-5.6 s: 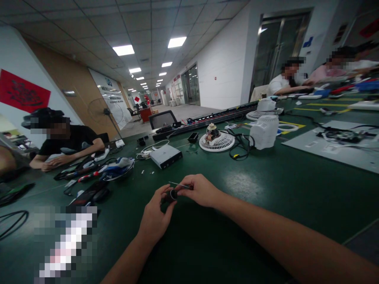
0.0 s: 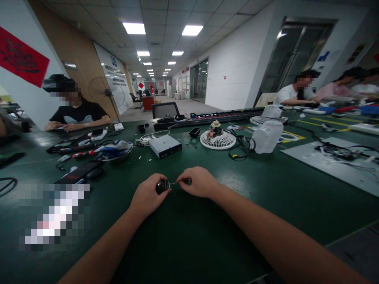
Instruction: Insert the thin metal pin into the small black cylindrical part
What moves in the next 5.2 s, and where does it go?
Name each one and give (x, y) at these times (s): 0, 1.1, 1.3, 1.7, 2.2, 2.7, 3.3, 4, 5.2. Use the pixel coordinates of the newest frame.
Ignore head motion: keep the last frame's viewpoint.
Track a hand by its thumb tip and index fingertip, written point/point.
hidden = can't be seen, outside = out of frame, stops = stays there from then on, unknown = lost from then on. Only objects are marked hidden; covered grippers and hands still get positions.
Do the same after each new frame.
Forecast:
thin metal pin tool with dark handle: (181, 181) (181, 185) (181, 185) (181, 182) (184, 173) (180, 182) (183, 170) (181, 177) (184, 170)
small round dark cap: hidden (174, 190) (173, 190) (175, 190) (177, 189) (177, 189) (177, 189) (177, 189) (171, 181)
right hand: (181, 184)/(176, 183) (181, 187)/(179, 187) (182, 189)/(179, 190) (182, 184)/(180, 186) (180, 182)/(182, 181) (178, 188)/(177, 183) (176, 180)/(175, 178) (176, 186)/(176, 183) (172, 187)/(173, 179)

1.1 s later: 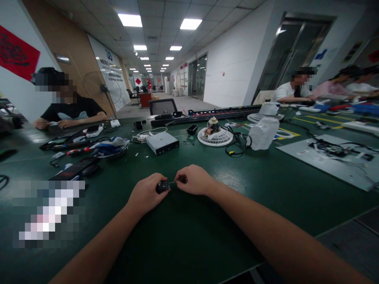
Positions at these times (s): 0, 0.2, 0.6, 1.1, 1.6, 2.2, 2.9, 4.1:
small black cylindrical part: (162, 186) (162, 187) (162, 185) (158, 176) (157, 180) (162, 182) (162, 184) (164, 179)
thin metal pin tool with dark handle: (178, 181) (177, 181) (178, 178) (181, 170) (177, 178) (180, 167) (178, 173) (181, 166)
small round dark cap: (171, 186) (170, 186) (172, 186) (174, 185) (174, 185) (174, 185) (174, 185) (168, 177)
left hand: (167, 190)/(166, 183) (167, 189)/(167, 183) (166, 188)/(167, 181) (163, 179)/(159, 173) (162, 184)/(157, 177) (166, 186)/(164, 177) (167, 188)/(165, 181) (168, 184)/(166, 175)
right hand: (178, 183)/(176, 183) (179, 185)/(176, 186) (179, 180)/(177, 182) (177, 178)/(179, 177) (175, 184)/(174, 179) (173, 176)/(172, 174) (173, 182)/(173, 179) (168, 183)/(169, 175)

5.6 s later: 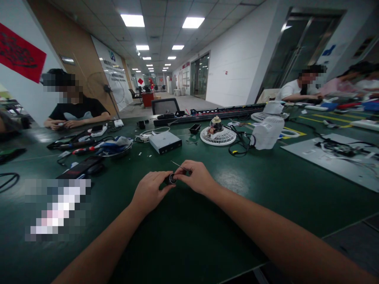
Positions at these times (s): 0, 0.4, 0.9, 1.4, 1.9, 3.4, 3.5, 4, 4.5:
small black cylindrical part: (169, 180) (168, 183) (163, 175) (165, 179) (164, 181) (166, 182) (167, 183) stops
thin metal pin tool with dark handle: (181, 167) (179, 173) (180, 168) (181, 176) (181, 176) (184, 166) (183, 167) (179, 174) (179, 176)
left hand: (172, 186)/(172, 174) (170, 186)/(174, 178) (165, 180)/(165, 172) (166, 182)/(167, 175) (166, 183)/(169, 176) (170, 186)/(171, 177) (172, 187)/(173, 178) (173, 191)/(176, 181) (172, 188)/(174, 179)
right hand: (175, 177)/(175, 176) (174, 182)/(177, 180) (181, 171)/(178, 169) (181, 177)/(177, 177) (183, 178)/(180, 178) (180, 181)/(178, 178) (178, 179)/(176, 178) (174, 185)/(178, 182) (177, 180)/(177, 178)

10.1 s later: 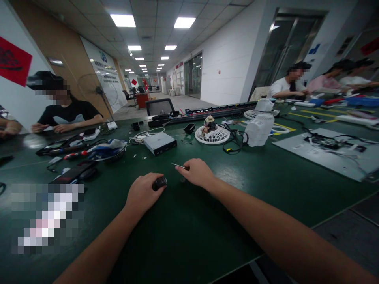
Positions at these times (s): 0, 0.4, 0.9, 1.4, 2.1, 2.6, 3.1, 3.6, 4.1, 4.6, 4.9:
thin metal pin tool with dark handle: (182, 167) (184, 167) (182, 174) (179, 178) (175, 173) (177, 168) (178, 176) (178, 179) (182, 175) (204, 147) (214, 146)
small round dark cap: (182, 180) (182, 180) (182, 180) (178, 183) (168, 185) (166, 178) (166, 180) (167, 182) hidden hidden hidden
left hand: (162, 186)/(163, 177) (163, 187)/(163, 177) (163, 187)/(163, 177) (163, 186)/(164, 177) (169, 190)/(170, 181) (164, 183)/(164, 175) (164, 185)/(165, 177) stops
right hand: (176, 167)/(185, 176) (182, 170)/(182, 171) (180, 177)/(181, 177) (178, 183)/(178, 181) (170, 185)/(171, 181) (178, 171)/(175, 170) (179, 178)/(175, 179) (179, 181)/(175, 181) (183, 177)/(181, 176) (206, 150)/(201, 147) (217, 151)/(213, 143)

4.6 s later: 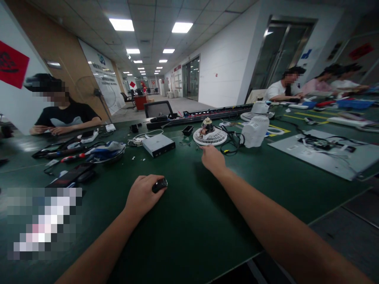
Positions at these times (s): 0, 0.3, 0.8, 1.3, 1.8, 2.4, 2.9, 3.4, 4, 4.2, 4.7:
thin metal pin tool with dark handle: (203, 148) (212, 147) (196, 143) (201, 151) (188, 162) (175, 171) (172, 174) (173, 170) (175, 173) (173, 170) (173, 177)
small round dark cap: hidden hidden hidden (200, 153) (188, 163) (167, 182) stops
right hand: (204, 152)/(199, 149) (215, 152)/(211, 145) (194, 147)/(194, 142) (198, 152)/(200, 154) (188, 165)/(187, 165) (170, 183)/(168, 181) (168, 184)/(167, 183) (168, 184)/(169, 180) (165, 186)/(168, 182) (171, 176)/(170, 173) (175, 180)/(171, 180)

